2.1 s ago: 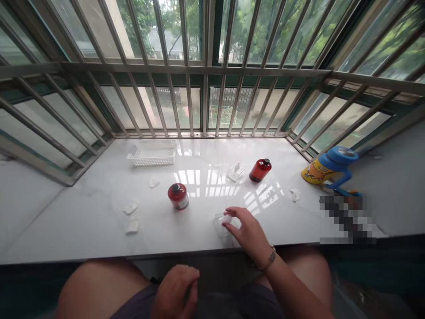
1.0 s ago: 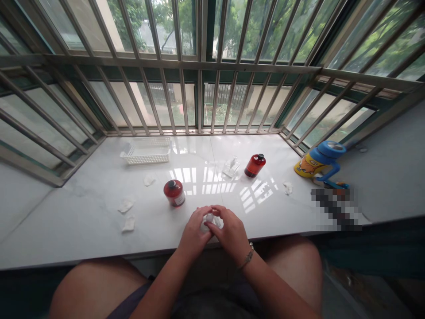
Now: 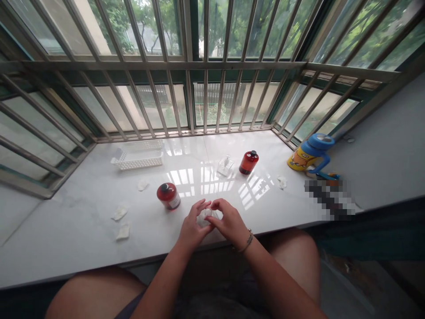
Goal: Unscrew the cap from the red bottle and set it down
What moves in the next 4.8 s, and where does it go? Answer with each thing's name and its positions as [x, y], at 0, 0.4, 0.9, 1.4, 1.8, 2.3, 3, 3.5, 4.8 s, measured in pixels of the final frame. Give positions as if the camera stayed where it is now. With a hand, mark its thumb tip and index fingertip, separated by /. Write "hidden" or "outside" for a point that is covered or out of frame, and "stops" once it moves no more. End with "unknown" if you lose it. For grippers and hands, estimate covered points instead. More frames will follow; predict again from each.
left hand: [213, 223]/[205, 201] [215, 226]/[202, 218] [213, 226]/[202, 218] [214, 227]/[204, 212] [213, 225]/[207, 212] [208, 226]/[205, 223] [214, 225]/[208, 208] stops
right hand: [209, 217]/[211, 210] [234, 214]/[234, 209] [218, 224]/[217, 217] [216, 227]/[215, 219] [216, 228]/[214, 219] [209, 235]/[204, 228] [212, 225]/[213, 214] [198, 230]/[199, 226] [204, 236]/[203, 224]

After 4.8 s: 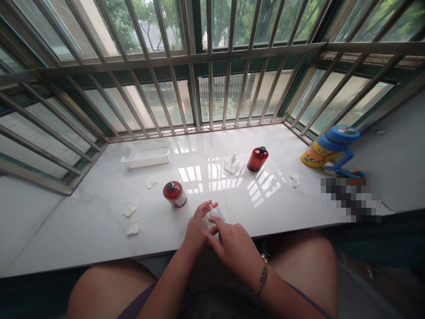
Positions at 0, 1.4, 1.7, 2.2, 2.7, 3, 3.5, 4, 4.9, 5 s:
white pump cap: [213, 214] [223, 217] [224, 219] [280, 194] [298, 184] [294, 187] stops
red bottle with white label: [175, 194] [175, 194] [175, 194] [175, 194] [175, 194] [175, 194] [175, 194] [175, 194] [179, 210] [179, 212]
black bottle cap: [171, 187] [171, 187] [171, 187] [171, 187] [171, 187] [171, 187] [171, 187] [171, 187] [175, 204] [175, 206]
left hand: [219, 226]/[210, 205] [219, 224]/[211, 207] [219, 224]/[212, 208] [221, 225]/[213, 207] [221, 224]/[213, 206] [221, 224]/[213, 206] [219, 224]/[214, 205] [185, 207]/[176, 199] [183, 209]/[176, 198] [183, 212]/[177, 199]
right hand: [209, 235]/[208, 223] [220, 221]/[220, 211] [220, 221]/[220, 214] [276, 195]/[279, 188] [302, 184]/[300, 176] [303, 187]/[296, 182] [287, 195]/[287, 186] [239, 225]/[234, 211] [218, 228]/[213, 218] [203, 228]/[198, 213]

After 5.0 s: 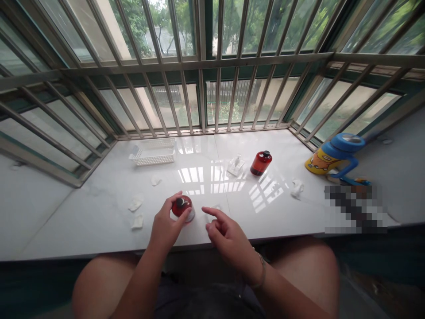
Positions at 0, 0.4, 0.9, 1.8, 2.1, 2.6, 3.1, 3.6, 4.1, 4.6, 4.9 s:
right hand: [207, 224]/[202, 211] [187, 218]/[183, 204] [183, 218]/[183, 201] [180, 226]/[182, 199] [177, 232]/[183, 201] [183, 217]/[182, 199] [179, 208]/[179, 187] [196, 198]/[192, 181] [180, 209]/[181, 186] [178, 210]/[180, 183] [180, 209]/[177, 185]

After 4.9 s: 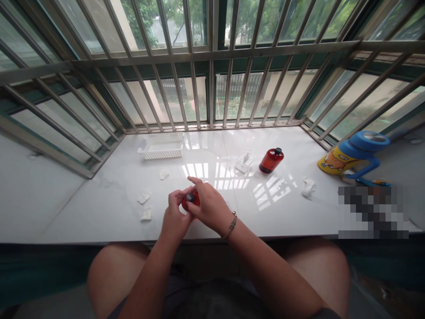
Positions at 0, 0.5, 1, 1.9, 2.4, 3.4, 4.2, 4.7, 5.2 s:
black bottle cap: [190, 197] [190, 197] [189, 197] [212, 184] [247, 186] [248, 204] [245, 208] [245, 206] [244, 203]
right hand: [190, 203]/[187, 179] [188, 203]/[183, 180] [187, 204]/[183, 182] [217, 182]/[216, 176] [252, 185]/[248, 182] [249, 206]/[248, 200] [248, 207]/[245, 204] [250, 206]/[245, 202] [244, 211]/[241, 206]

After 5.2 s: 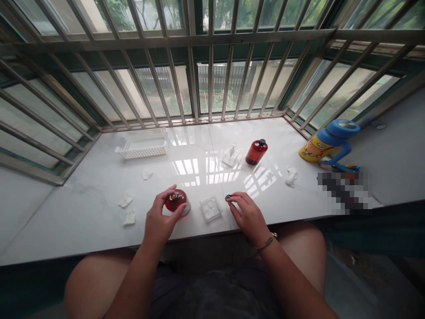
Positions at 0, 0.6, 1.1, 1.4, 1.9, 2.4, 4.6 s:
red bottle with white label: [177, 203] [178, 202] [178, 203] [177, 202] [177, 203] [173, 205] [251, 214]
black bottle cap: [228, 198] [243, 196] [264, 184] stops
left hand: [184, 203]/[174, 192] [184, 203]/[174, 192] [184, 203]/[174, 192] [184, 204]/[175, 192] [185, 206]/[173, 190] [184, 206]/[164, 191] outside/[172, 310]
right hand: [230, 205]/[227, 201] [242, 199]/[242, 191] [263, 186]/[265, 181] [254, 196]/[254, 191] [235, 214]/[232, 210] [232, 222]/[228, 219] [238, 219]/[253, 201]

